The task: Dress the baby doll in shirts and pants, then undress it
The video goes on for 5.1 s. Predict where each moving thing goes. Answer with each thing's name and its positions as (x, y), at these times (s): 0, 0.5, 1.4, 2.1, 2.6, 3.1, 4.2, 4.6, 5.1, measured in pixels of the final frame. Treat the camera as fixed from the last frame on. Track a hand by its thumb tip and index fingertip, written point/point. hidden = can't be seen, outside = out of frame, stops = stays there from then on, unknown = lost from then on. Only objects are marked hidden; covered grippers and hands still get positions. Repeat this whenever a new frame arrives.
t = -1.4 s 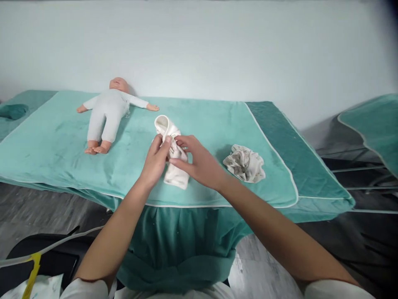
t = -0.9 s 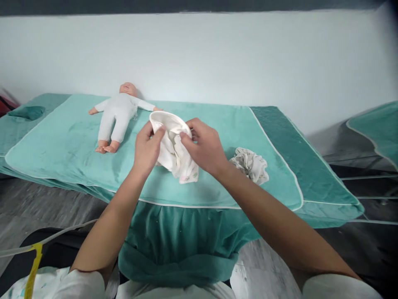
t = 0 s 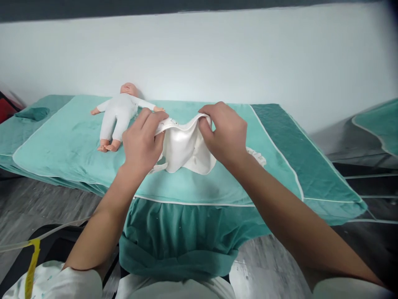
white patterned baby shirt: (184, 145) (183, 143) (177, 159) (182, 133) (183, 135) (181, 135) stops
left hand: (157, 126)/(163, 118) (129, 132)/(134, 114) (166, 146)/(164, 141) (170, 122)/(165, 118) (170, 119)/(166, 120) (173, 126)/(167, 122) (143, 134)/(138, 127) (138, 135)/(133, 124) (138, 137)/(138, 130)
right hand: (207, 116)/(198, 115) (232, 123)/(220, 119) (180, 146)/(187, 139) (190, 124)/(199, 112) (190, 123)/(198, 115) (184, 127)/(189, 121) (184, 143)/(181, 138) (228, 137)/(227, 131) (212, 138)/(215, 139)

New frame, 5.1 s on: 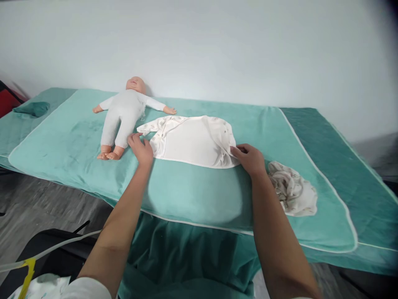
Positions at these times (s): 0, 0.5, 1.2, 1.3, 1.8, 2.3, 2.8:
right hand: (232, 149)/(235, 150) (254, 141)/(258, 140) (248, 147)/(251, 140) (248, 147)/(250, 139) (214, 148)/(211, 140) (170, 129)/(173, 125) (169, 131)/(172, 125)

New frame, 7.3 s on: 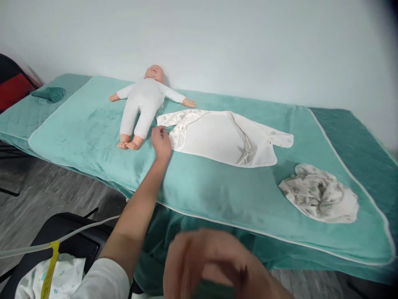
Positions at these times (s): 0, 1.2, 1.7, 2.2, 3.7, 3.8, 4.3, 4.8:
white patterned baby shirt: (216, 137) (216, 137) (216, 137) (216, 137) (197, 140) stops
baby doll with white cloth body: (146, 98) (149, 101) (215, 112) (221, 129) (237, 132) (237, 132) (238, 126) (235, 128)
left hand: (164, 133)/(166, 129) (140, 101)/(143, 103) (208, 117)/(200, 108) unknown

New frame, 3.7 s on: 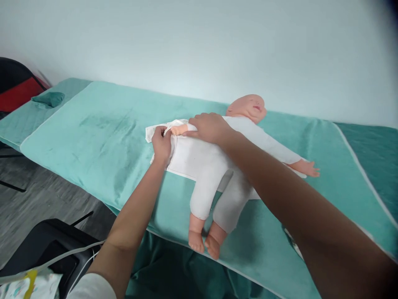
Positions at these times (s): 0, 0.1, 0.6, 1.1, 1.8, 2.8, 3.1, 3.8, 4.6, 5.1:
white patterned baby shirt: (190, 155) (189, 155) (189, 157) (189, 156) (190, 137) (191, 142) (191, 141) (189, 140) (193, 140) (198, 140)
baby doll with white cloth body: (231, 156) (231, 156) (233, 149) (230, 149) (217, 145) (211, 149) (206, 151) stops
left hand: (169, 131)/(169, 131) (169, 131)/(168, 131) (182, 136)/(183, 135) (183, 137)/(185, 134) (188, 127)/(187, 129) (160, 141)/(160, 127) (149, 133)/(151, 121) (177, 174)/(185, 165) (186, 166)/(191, 161) (192, 174)/(195, 172)
right hand: (185, 133)/(192, 130) (184, 133)/(192, 131) (190, 128)/(191, 120) (264, 136)/(264, 135) (242, 140)/(244, 129) (232, 141)/(231, 134) (237, 141)/(235, 136) (193, 123)/(194, 119) (205, 115)/(203, 114) (217, 111)/(218, 113)

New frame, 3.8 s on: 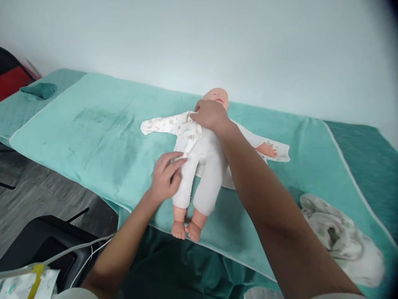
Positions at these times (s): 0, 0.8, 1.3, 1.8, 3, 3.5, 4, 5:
white patterned baby shirt: (188, 135) (192, 135) (196, 135) (197, 138) (198, 140) (200, 140) (242, 160) (229, 162)
baby doll with white cloth body: (206, 145) (206, 145) (206, 145) (206, 145) (206, 145) (206, 145) (206, 143) (201, 138)
left hand: (178, 167)/(187, 159) (187, 159)/(193, 155) (193, 168)/(196, 165) (194, 173)/(198, 170) (183, 162)/(180, 173) (188, 157)/(191, 156) (224, 128)/(227, 122) (242, 125)/(254, 126)
right hand: (193, 118)/(194, 114) (205, 110)/(204, 109) (218, 106)/(218, 108) (217, 111)/(217, 113) (217, 112)/(216, 112) (267, 139)/(270, 138) unknown

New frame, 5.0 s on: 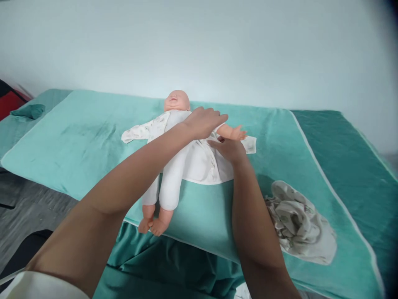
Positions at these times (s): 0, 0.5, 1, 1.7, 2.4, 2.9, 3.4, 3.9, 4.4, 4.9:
white patterned baby shirt: (204, 159) (205, 156) (206, 152) (184, 141) (178, 142) (181, 140) (177, 141) (173, 141) (176, 131) (178, 132)

